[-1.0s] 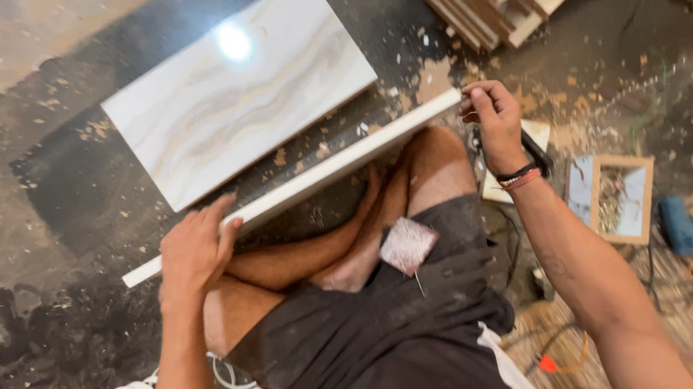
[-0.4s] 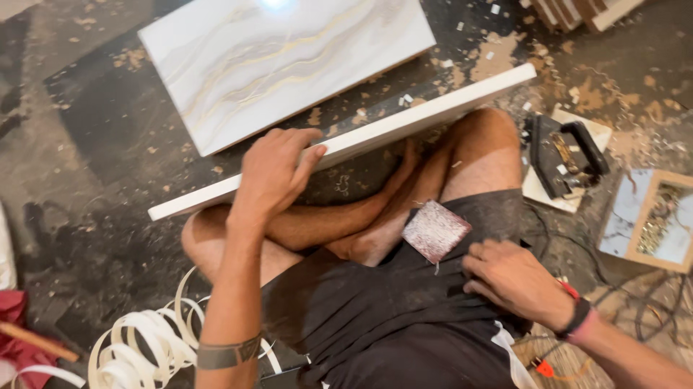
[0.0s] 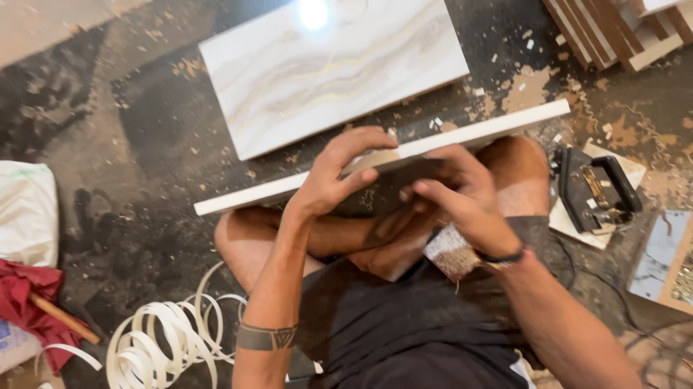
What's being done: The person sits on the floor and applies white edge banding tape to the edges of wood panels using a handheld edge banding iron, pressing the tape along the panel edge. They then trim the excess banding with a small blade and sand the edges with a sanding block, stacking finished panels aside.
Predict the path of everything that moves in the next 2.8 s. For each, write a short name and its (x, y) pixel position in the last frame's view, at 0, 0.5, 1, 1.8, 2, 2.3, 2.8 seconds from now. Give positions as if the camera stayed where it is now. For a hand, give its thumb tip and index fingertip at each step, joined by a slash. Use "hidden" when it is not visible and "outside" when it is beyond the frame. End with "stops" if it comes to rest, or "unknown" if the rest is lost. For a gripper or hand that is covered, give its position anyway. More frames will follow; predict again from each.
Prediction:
wood panel with white edge banding: (384, 158) (390, 160) (392, 159) (391, 163) (390, 164) (377, 168) (369, 164)
black slotted trimming blade: (403, 176) (340, 141) (314, 142) (275, 144) (322, 123) (438, 82) (490, 58)
left hand: (372, 170)/(387, 140) (337, 130)/(348, 101) (332, 157)/(357, 144) (349, 157)/(363, 150) (396, 142)/(398, 139) (512, 111)/(525, 110) (522, 67)/(551, 33)
right hand: (422, 186)/(424, 164) (520, 76)/(543, 51) (574, 85)/(529, 98) (580, 100)/(523, 107) (578, 98)/(524, 104) (573, 99)/(527, 99) (556, 97)/(520, 100)

